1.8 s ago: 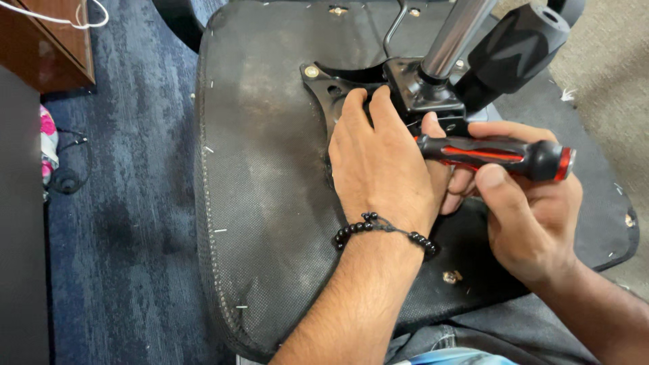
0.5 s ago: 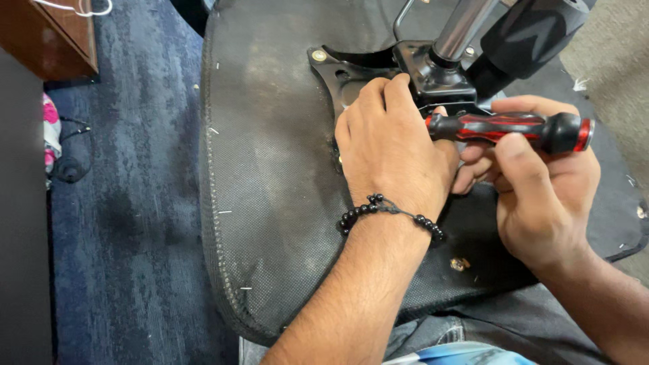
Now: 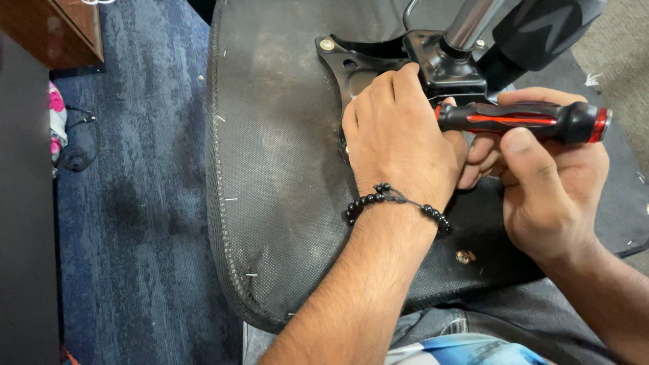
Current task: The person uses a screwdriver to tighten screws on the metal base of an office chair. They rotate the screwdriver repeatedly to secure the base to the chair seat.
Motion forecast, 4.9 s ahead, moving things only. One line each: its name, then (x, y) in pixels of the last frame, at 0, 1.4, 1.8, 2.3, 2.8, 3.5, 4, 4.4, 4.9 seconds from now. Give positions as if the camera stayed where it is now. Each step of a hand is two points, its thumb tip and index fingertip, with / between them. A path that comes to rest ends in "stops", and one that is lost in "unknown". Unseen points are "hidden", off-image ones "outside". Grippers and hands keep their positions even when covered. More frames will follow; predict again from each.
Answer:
left hand: (447, 129)/(411, 69) (449, 126)/(411, 71) (451, 109)/(412, 69) (453, 125)/(415, 69) (451, 113)/(415, 81) (456, 127)/(414, 67) (452, 110)/(418, 72) (450, 108)/(413, 67) (455, 103)/(415, 63)
right hand: (521, 138)/(516, 103) (541, 124)/(526, 127) (546, 120)/(522, 131) (562, 126)/(513, 145) (569, 136)/(512, 129) (566, 154)/(524, 133) (557, 137)/(517, 118) (548, 127)/(506, 130) (511, 139)/(501, 115)

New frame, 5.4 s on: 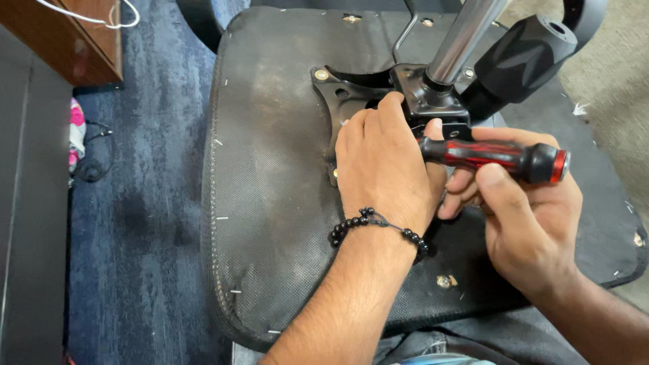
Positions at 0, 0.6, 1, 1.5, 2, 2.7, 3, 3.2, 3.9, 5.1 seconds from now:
red and black screwdriver: (491, 157) (491, 154) (487, 159) (479, 166) (480, 169) (473, 165) (473, 164) (476, 164) (472, 168) (476, 164)
left hand: (439, 125)/(399, 101) (474, 129)/(399, 107) (440, 130)/(396, 108) (433, 130)/(401, 122) (431, 132)/(400, 116) (428, 129)/(402, 112) (426, 130)/(401, 116) (427, 131)/(398, 113) (419, 134)/(396, 111) (431, 131)/(397, 119)
right hand: (493, 172)/(483, 139) (492, 161)/(482, 143) (486, 174)/(473, 144) (464, 171)/(458, 149) (460, 177)/(447, 149) (453, 176)/(444, 144) (452, 175)/(441, 142) (453, 175)/(443, 143) (449, 180)/(436, 144) (471, 161)/(440, 141)

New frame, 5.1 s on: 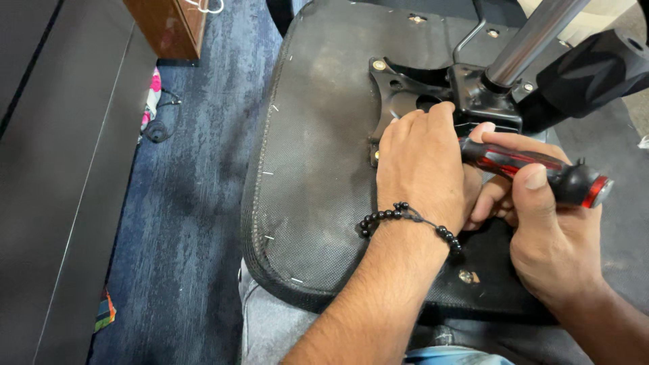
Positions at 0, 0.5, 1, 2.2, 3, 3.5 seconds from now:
red and black screwdriver: (531, 169) (529, 175) (529, 176) (520, 183) (529, 182) (525, 180)
left hand: (484, 132)/(449, 117) (479, 134)/(452, 123) (481, 135)/(452, 126) (474, 134)/(450, 128) (479, 138)/(456, 139) (477, 140)/(456, 137)
right hand: (528, 164)/(492, 144) (524, 174)/(490, 148) (524, 179)/(491, 148) (505, 190)/(481, 154) (510, 186)/(486, 151) (506, 187)/(486, 155)

